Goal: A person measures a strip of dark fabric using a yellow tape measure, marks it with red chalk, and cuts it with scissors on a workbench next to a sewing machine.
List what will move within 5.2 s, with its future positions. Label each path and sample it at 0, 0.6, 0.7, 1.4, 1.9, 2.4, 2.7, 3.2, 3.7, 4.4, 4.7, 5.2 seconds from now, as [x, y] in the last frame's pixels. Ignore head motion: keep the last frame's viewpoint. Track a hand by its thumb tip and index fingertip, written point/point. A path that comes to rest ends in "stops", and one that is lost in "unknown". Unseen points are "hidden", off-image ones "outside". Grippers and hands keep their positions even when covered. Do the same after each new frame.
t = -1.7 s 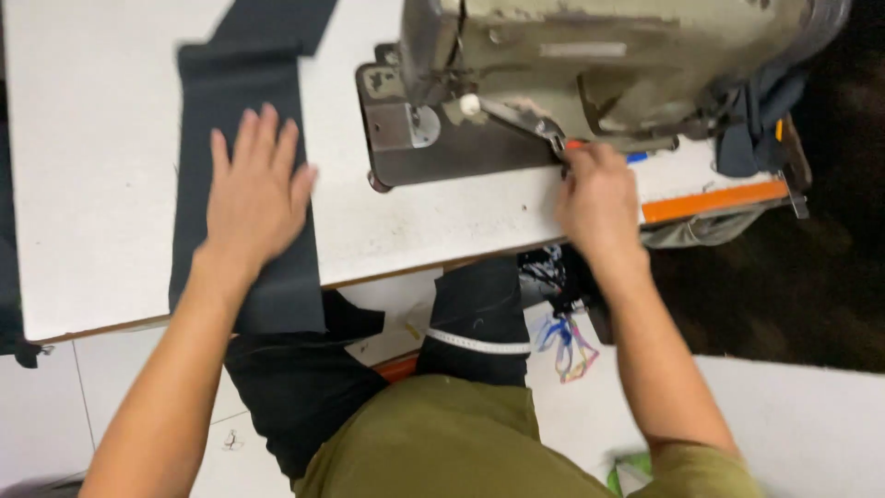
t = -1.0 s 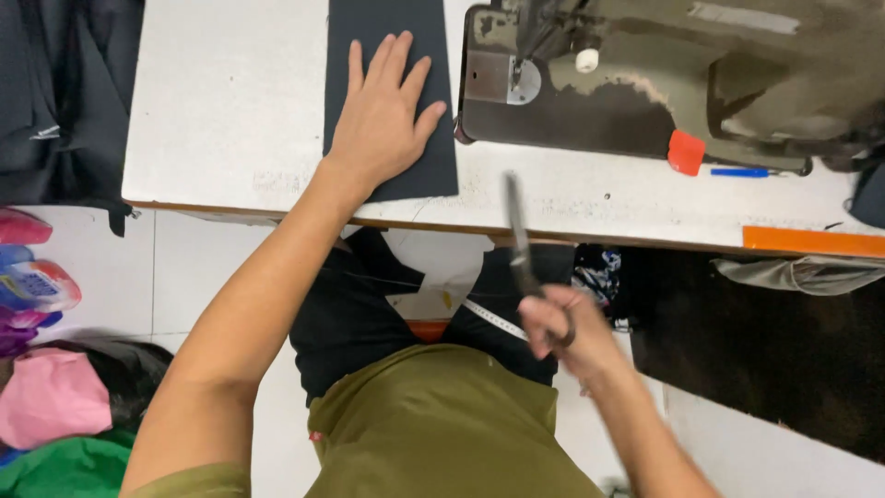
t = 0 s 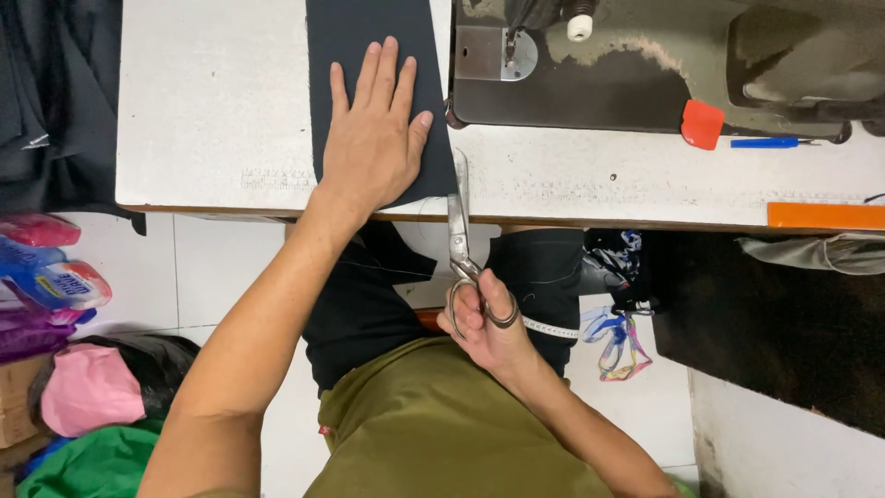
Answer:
metal tailor's scissors: [463, 263] [462, 240] [464, 249] [464, 228] [460, 228] [457, 232] [463, 219] [460, 221] [462, 225] [461, 230] [463, 220] [465, 228]
dark fabric strip: [373, 30] [384, 48] [381, 45] [394, 76] [393, 68] [391, 88] [399, 72] [397, 69] [404, 76] [412, 83] [420, 97] [435, 119]
left hand: [429, 114]/[411, 59] [439, 164]/[422, 108] [441, 166]/[421, 112] [434, 207]/[424, 152] [431, 172]/[420, 120] [428, 197]/[418, 176] [430, 165]/[418, 112] [431, 160]/[419, 104] [431, 160]/[418, 107] [436, 159]/[420, 110] [439, 173]/[427, 121] [445, 178]/[430, 127]
right hand: [488, 273]/[472, 310] [499, 247]/[462, 289] [485, 255]/[471, 292] [499, 237]/[458, 278] [488, 240]/[457, 278] [467, 246]/[467, 282] [503, 233]/[457, 273] [499, 234]/[454, 275] [502, 235]/[459, 276] [475, 243]/[471, 281] [500, 232]/[461, 272] [494, 240]/[468, 279]

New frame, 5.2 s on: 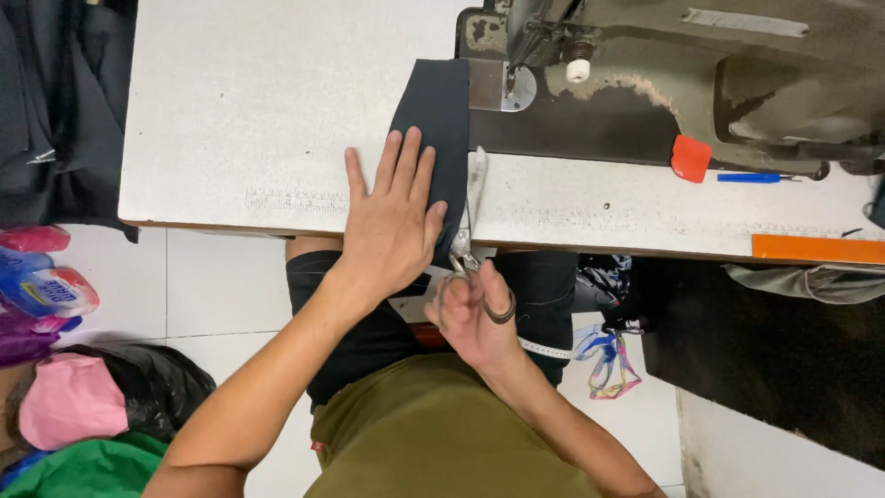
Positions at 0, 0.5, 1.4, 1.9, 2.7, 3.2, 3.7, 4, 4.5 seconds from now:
metal tailor's scissors: [463, 249] [467, 252] [555, 207] [593, 180] [593, 180] [593, 180] [593, 180] [593, 180] [681, 164]
dark fabric strip: [437, 145] [450, 163] [438, 230] [291, 293] [186, 417] [351, 377] [349, 256] [419, 261] [441, 190]
dark fabric strip: hidden hidden hidden hidden [219, 383] [331, 376] stops
left hand: [445, 201]/[431, 152] [451, 185]/[443, 140] [440, 194]/[438, 173] [226, 241]/[194, 217] [36, 433]/outside [218, 328]/[215, 296] outside/[314, 492] [407, 207]/[413, 169] [456, 152]/[444, 120]
right hand: [490, 261]/[465, 299] [482, 262]/[473, 300] [538, 232]/[562, 264] [435, 268]/[416, 237] [281, 383]/[310, 379] [320, 326]/[325, 321] [413, 85]/[362, 50] [421, 212]/[404, 195] [577, 110]/[588, 100]

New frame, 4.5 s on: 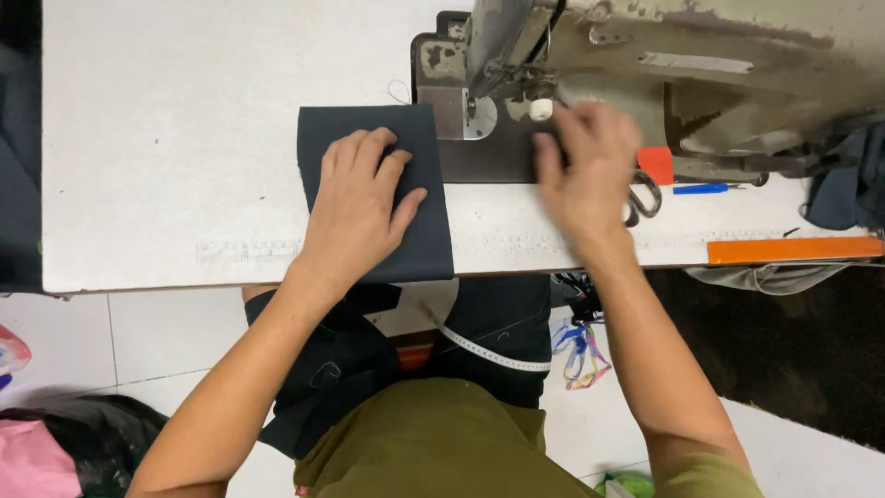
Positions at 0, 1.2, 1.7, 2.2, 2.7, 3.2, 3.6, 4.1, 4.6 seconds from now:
metal tailor's scissors: [639, 191] [615, 157] stops
dark fabric strip: [408, 228] [424, 240] [425, 250] [414, 240] [418, 243] [413, 257] [426, 245] stops
left hand: [419, 189]/[404, 157] [432, 147]/[434, 140] [458, 147]/[441, 144] [463, 120]/[433, 137] [459, 129]/[452, 135] [470, 156]/[451, 137] [477, 178]/[459, 124] [475, 174]/[460, 118] [474, 170]/[459, 114]
right hand: [536, 138]/[547, 128] [457, 257]/[483, 234] [471, 265]/[478, 232] [469, 278]/[469, 240] [471, 285]/[472, 247] [456, 275]/[457, 249] [491, 158]/[486, 127] [499, 100]/[495, 101] [508, 100]/[503, 115]

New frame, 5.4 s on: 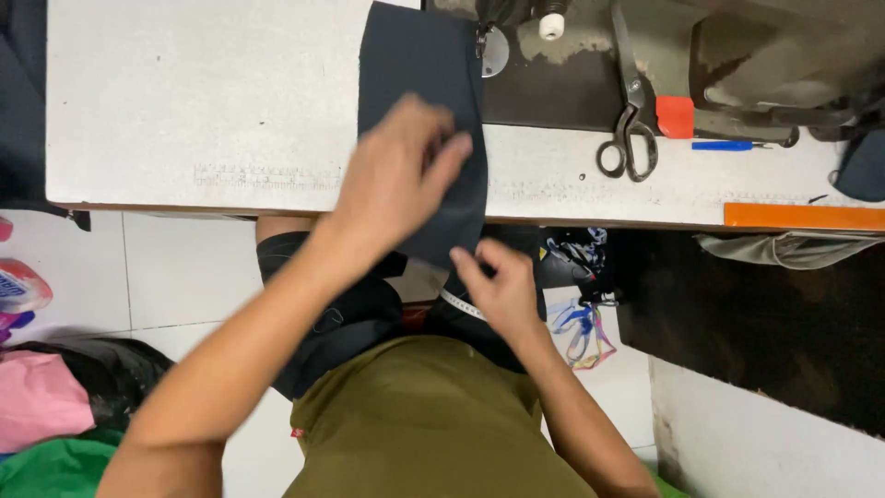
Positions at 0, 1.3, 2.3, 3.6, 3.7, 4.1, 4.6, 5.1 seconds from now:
dark fabric strip: [442, 194] [434, 162] [426, 140] [426, 147] [426, 147] [436, 79] [434, 90] [436, 136]
left hand: [472, 155]/[454, 132] [477, 168]/[472, 115] [463, 38]/[467, 17] [464, 282]/[445, 311] [465, 282]/[445, 303] [474, 178]/[470, 114] [477, 150]/[469, 82] [480, 104]/[470, 35]
right hand: [456, 255]/[470, 272] [476, 212]/[463, 204] [477, 146]/[473, 109] [477, 227]/[459, 217] [476, 228]/[458, 217] [479, 218]/[464, 210] [493, 212]/[467, 182] [492, 178]/[469, 135]

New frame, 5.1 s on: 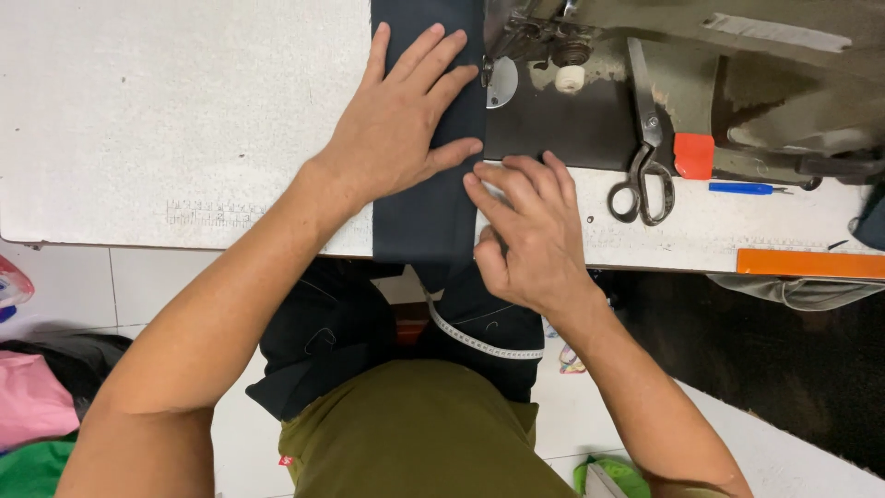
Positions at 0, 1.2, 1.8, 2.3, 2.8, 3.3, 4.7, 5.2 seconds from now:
dark fabric strip: [431, 180] [401, 187] [417, 146] [437, 92] [451, 114] [432, 107] [442, 124] [447, 117]
left hand: [480, 144]/[473, 66] [455, 352]/[439, 366] [468, 245]/[455, 207] [480, 202]/[452, 109] [485, 127]/[458, 31] [467, 251]/[439, 248] [475, 231]/[451, 144] [475, 171]/[454, 78]
right hand: [491, 231]/[467, 185] [471, 282]/[441, 271] [470, 288]/[453, 281] [485, 252]/[461, 245] [490, 192]/[466, 179] [484, 174]/[459, 158] [478, 273]/[463, 268] [480, 218]/[463, 213]

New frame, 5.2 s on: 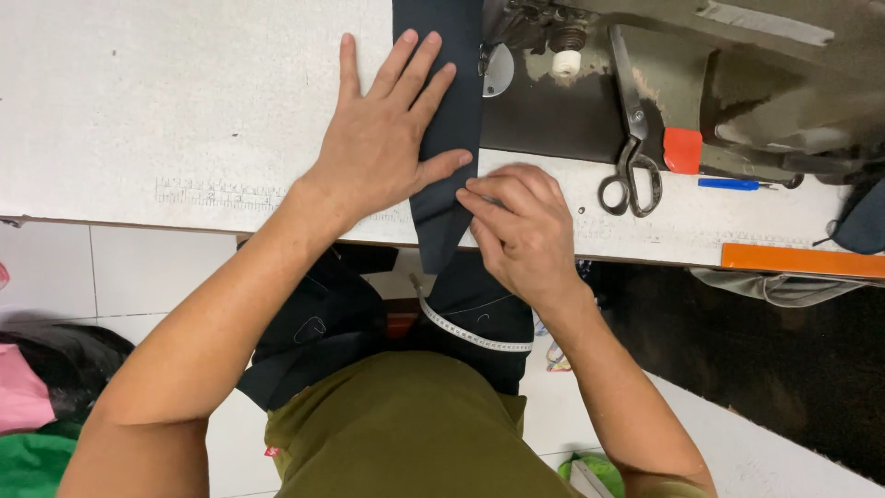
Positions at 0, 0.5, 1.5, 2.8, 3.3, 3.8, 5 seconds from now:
dark fabric strip: [445, 97] [439, 86] [441, 80] [448, 7] outside [425, 58] [425, 58]
dark fabric strip: [288, 373] [288, 373] [288, 373] [288, 373] [288, 373] [288, 373] [305, 116]
left hand: [471, 156]/[452, 62] [452, 198]/[454, 157] [447, 233]/[456, 194] [458, 114]/[463, 72] [466, 55]/[460, 38] [374, 228]/[388, 208] [200, 12]/outside
right hand: [476, 202]/[459, 196] [476, 220]/[464, 194] [456, 245]/[462, 212] [883, 98]/outside unknown

